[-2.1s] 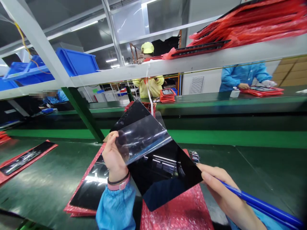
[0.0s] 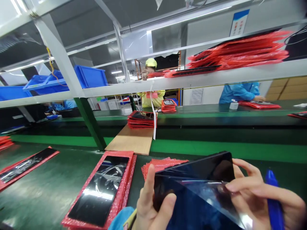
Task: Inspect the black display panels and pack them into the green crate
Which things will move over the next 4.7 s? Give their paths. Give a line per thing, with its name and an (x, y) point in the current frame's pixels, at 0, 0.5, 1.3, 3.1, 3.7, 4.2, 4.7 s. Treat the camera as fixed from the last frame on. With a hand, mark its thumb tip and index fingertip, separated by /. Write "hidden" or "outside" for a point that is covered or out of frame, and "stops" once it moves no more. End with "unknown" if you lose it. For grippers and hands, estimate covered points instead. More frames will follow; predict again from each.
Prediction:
black display panel with clear film: (199, 198) (205, 196) (195, 190) (199, 192) (184, 188) (198, 195) (195, 195)
blue pen: (274, 201) (254, 185) (233, 168) (233, 165) (229, 165) (226, 164) (226, 166)
left hand: (167, 198)/(155, 167) (177, 215)/(158, 174) (181, 194)/(172, 155) (186, 219)/(170, 147) (183, 201)/(167, 147) (176, 180)/(165, 143) (166, 173)/(167, 145)

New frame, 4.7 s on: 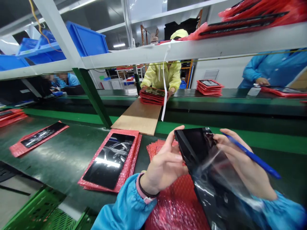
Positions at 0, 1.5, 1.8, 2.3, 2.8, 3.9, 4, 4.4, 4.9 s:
black display panel with clear film: (212, 180) (117, 132) (114, 132) (114, 131) (128, 131) (152, 140) (152, 140) (150, 139) (143, 139)
blue pen: (251, 155) (176, 124) (175, 124) (186, 121) (199, 122) (170, 170) (168, 170) (168, 168) (164, 168)
left hand: (184, 157)/(184, 127) (79, 130)/(81, 120) (75, 132)/(77, 120) (75, 130)/(79, 119) (94, 124)/(93, 117) (120, 149)/(125, 123) (117, 148)/(127, 122) (119, 153)/(130, 123) (117, 161)/(127, 130)
right hand: (218, 144)/(222, 130) (166, 118)/(165, 117) (163, 117)/(162, 117) (170, 114)/(168, 115) (182, 112)/(180, 114) (144, 152)/(137, 156) (143, 153)/(138, 156) (145, 152)/(140, 153) (145, 156)/(138, 153)

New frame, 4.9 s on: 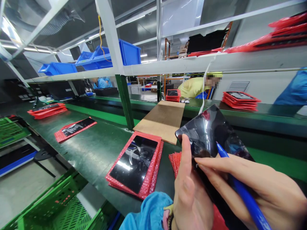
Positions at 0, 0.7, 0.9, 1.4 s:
black display panel with clear film: (215, 152) (218, 156) (219, 159) (214, 162)
blue pen: (244, 192) (241, 191) (245, 191) (253, 191)
left hand: (184, 170)/(186, 138) (194, 171)/(185, 134) (202, 183)/(174, 138) (237, 201)/(191, 139)
right hand: (204, 170)/(200, 166) (202, 163)/(198, 163) (203, 163)/(205, 169) (201, 162)/(207, 170)

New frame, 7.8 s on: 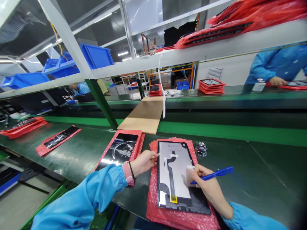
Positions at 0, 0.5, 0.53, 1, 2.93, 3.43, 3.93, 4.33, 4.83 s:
black display panel with clear film: hidden (182, 155) (183, 152) (182, 137) (190, 132) (210, 125) (171, 118) (165, 115) (162, 128)
blue pen: (213, 176) (262, 175) (266, 172) (252, 148) hidden hidden (227, 152) (221, 151) (234, 158)
right hand: (188, 169)/(197, 179) (228, 152)/(220, 150) (235, 148)/(223, 144) (210, 133)/(206, 128) unknown

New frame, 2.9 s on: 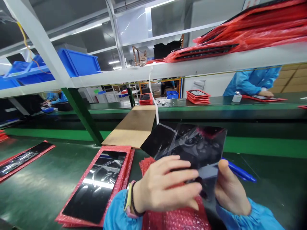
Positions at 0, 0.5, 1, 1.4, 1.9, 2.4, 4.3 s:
black display panel with clear film: (187, 157) (209, 149) (163, 140) (157, 137) (154, 152) (156, 162) (201, 181)
blue pen: hidden hidden (234, 188) (228, 189) (246, 201) (247, 196) (254, 173)
left hand: (190, 198)/(203, 191) (157, 142)/(157, 148) (121, 145)/(126, 141) (110, 144)/(116, 140) (111, 138)/(114, 136) (117, 138)/(120, 140) (176, 194)/(141, 157)

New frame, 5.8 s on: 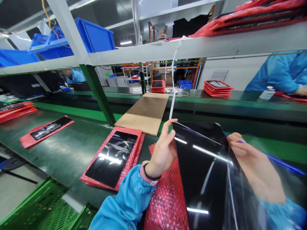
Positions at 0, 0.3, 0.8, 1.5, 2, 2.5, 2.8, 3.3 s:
black display panel with clear film: (211, 182) (208, 191) (180, 196) (181, 193) (135, 164) (114, 153) stops
blue pen: (271, 158) (257, 169) (210, 176) (222, 160) (227, 163) (249, 209) (221, 213) (217, 205)
red bubble-wrap sleeve: (168, 195) (168, 195) (168, 195) (187, 210) (135, 172) (114, 157) stops
left hand: (175, 129)/(177, 120) (170, 133)/(175, 127) (155, 178)/(152, 175) (159, 170)/(155, 172) (126, 155)/(128, 147) (107, 138)/(108, 139) (142, 157)/(143, 152) (160, 172)/(159, 165)
right hand: (231, 141)/(237, 136) (220, 151)/(224, 139) (197, 163)/(199, 155) (211, 151)/(209, 147) (213, 155)/(215, 150) (218, 176)/(203, 170) (193, 193)/(193, 199) (191, 195)/(204, 208)

